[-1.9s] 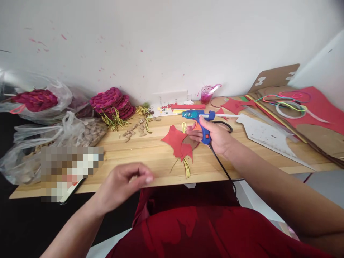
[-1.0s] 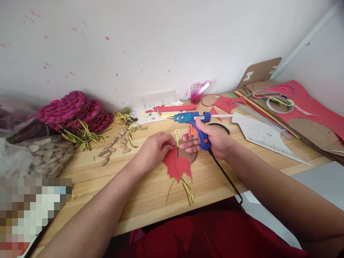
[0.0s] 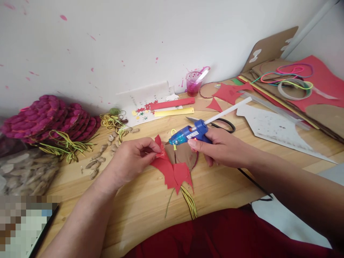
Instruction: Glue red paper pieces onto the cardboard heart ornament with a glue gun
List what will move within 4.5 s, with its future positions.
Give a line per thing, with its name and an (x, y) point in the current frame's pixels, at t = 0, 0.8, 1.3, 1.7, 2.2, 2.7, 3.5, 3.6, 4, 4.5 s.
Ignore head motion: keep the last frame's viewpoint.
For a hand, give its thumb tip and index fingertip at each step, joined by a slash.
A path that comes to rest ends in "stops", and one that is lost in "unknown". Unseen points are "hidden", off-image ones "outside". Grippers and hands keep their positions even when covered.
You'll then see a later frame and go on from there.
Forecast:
blue hot glue gun: (193, 132) (192, 135) (187, 132) (184, 131) (184, 131) (183, 130) (183, 131) (183, 132) (185, 136) (187, 142)
left hand: (158, 154)/(160, 154) (157, 155)/(157, 155) (154, 155)/(156, 155) (156, 153)/(156, 155) (160, 152)/(168, 147) (164, 159)/(181, 150) (156, 152)/(162, 154) (156, 152)/(161, 154) (154, 152)/(160, 152) (152, 152)/(156, 154)
right hand: (187, 143)/(199, 153) (187, 144)/(203, 153) (182, 141)/(200, 148) (178, 140)/(197, 145) (179, 141)/(195, 146) (179, 139)/(197, 147) (178, 141)/(193, 145) (177, 141)/(191, 146) (181, 146)/(198, 151) (184, 154)/(204, 160)

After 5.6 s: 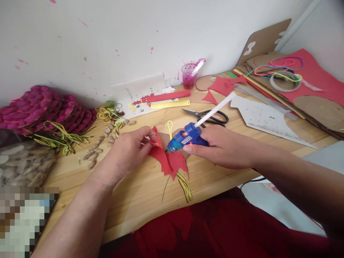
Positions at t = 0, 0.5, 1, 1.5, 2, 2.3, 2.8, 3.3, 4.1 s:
blue hot glue gun: (188, 135) (188, 143) (194, 152) (209, 141) (201, 124) stops
red pointed paper piece: (160, 151) (159, 154) (160, 157) (163, 150) (170, 149) stops
left hand: (150, 143)/(154, 144) (152, 143)/(155, 144) (154, 145)/(157, 143) (162, 148)/(162, 141) (162, 150)/(161, 134) (162, 150)/(163, 136) (169, 166)/(167, 147) (181, 183)/(174, 154) (176, 182)/(173, 154)
right hand: (184, 148)/(202, 153) (185, 153)/(203, 159) (190, 163)/(210, 169) (203, 149)/(211, 162) (198, 120)/(195, 136) stops

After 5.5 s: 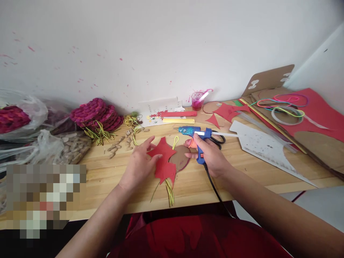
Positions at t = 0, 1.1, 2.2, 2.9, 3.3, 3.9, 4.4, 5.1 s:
blue hot glue gun: (197, 135) (206, 131) (196, 140) stops
cardboard heart ornament with yellow tassel: (176, 159) (126, 148) (173, 163) stops
red pointed paper piece: (162, 153) hidden (159, 165) stops
left hand: (159, 153)/(153, 137) (130, 159)/(125, 141) (164, 176)/(164, 158) (163, 174)/(162, 154) (167, 173)/(166, 155) (169, 171)/(170, 155) (131, 172)/(133, 165) (128, 183)/(131, 171)
right hand: (193, 133)/(188, 137) (206, 129)/(198, 138) (195, 136)/(186, 145) (195, 137)/(189, 147) (195, 138)/(188, 147) (194, 137)/(188, 146) (196, 137)/(189, 145) (196, 137)/(190, 146)

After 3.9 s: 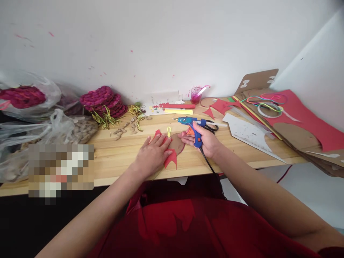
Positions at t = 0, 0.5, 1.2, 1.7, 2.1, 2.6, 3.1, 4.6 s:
blue hot glue gun: (194, 125) (195, 126) (196, 125) (196, 126) (204, 123) (259, 132) (259, 128) (252, 130)
red pointed paper piece: (220, 106) (220, 106) (220, 106) (220, 106) (220, 106) (220, 106) hidden (183, 126)
left hand: (170, 151)/(170, 139) (140, 146)/(141, 141) (135, 157)/(137, 150) (132, 159)/(131, 154) (135, 142)/(139, 134) (214, 106)/(218, 106) unknown
right hand: (193, 123)/(187, 129) (194, 123)/(188, 128) (194, 123)/(189, 129) (193, 123)/(188, 129) (201, 122)/(195, 129) (259, 128)/(247, 132) (263, 128)/(245, 133) (245, 129)/(242, 133)

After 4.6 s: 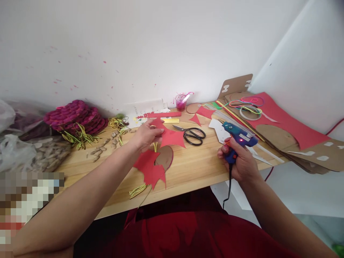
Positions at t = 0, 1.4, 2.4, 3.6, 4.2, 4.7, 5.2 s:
blue hot glue gun: (238, 138) (184, 129) (174, 125) (175, 127) (175, 129) (174, 128) (169, 127)
red pointed paper piece: (170, 136) (161, 157) (165, 157) (162, 154) (159, 155) (166, 156) (166, 156)
left hand: (168, 131)/(162, 122) (143, 171)/(142, 168) (153, 183)/(164, 173) (148, 167)/(142, 165) (142, 167)/(141, 164) (151, 185)/(162, 175) (161, 187)/(168, 174)
right hand: (231, 138)/(229, 140) (169, 142)/(176, 143) (166, 142)/(168, 134) (165, 140)/(170, 135) (164, 139)/(170, 138) (167, 144)/(171, 137) (164, 143)/(168, 135)

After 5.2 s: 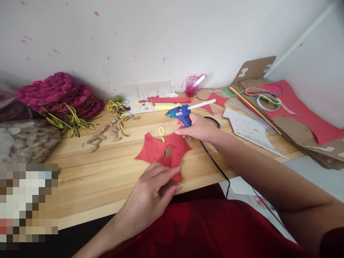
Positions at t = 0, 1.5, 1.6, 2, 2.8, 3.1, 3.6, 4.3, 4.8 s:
blue hot glue gun: (182, 115) (178, 116) (178, 116) (178, 115) (191, 104) (178, 116) stops
left hand: (176, 183)/(185, 169) (168, 177)/(179, 169) (168, 178)/(179, 169) (168, 176)/(180, 168) (169, 175)/(180, 167) (169, 174)/(181, 166) (180, 184)/(183, 177) (159, 150)/(164, 146) (173, 155)/(179, 154)
right hand: (175, 133)/(180, 124) (175, 131)/(176, 124) (175, 130)/(176, 123) (175, 130)/(176, 123) (180, 116)/(183, 116) (173, 129)/(175, 126) stops

